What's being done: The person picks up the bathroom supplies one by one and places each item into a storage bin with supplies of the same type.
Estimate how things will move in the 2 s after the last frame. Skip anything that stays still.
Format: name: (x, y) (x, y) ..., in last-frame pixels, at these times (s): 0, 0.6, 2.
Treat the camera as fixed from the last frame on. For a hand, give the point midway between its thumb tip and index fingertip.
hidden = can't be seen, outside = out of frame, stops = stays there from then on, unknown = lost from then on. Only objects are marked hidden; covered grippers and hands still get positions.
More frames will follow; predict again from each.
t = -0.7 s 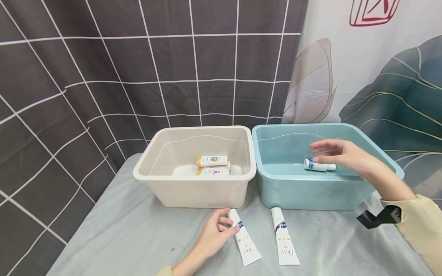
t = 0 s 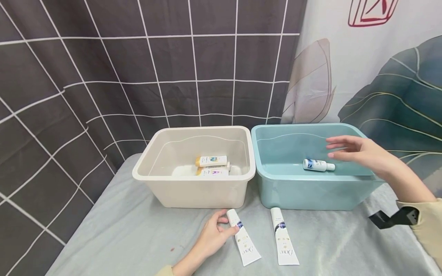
right hand: (332, 149) (344, 143) (371, 136)

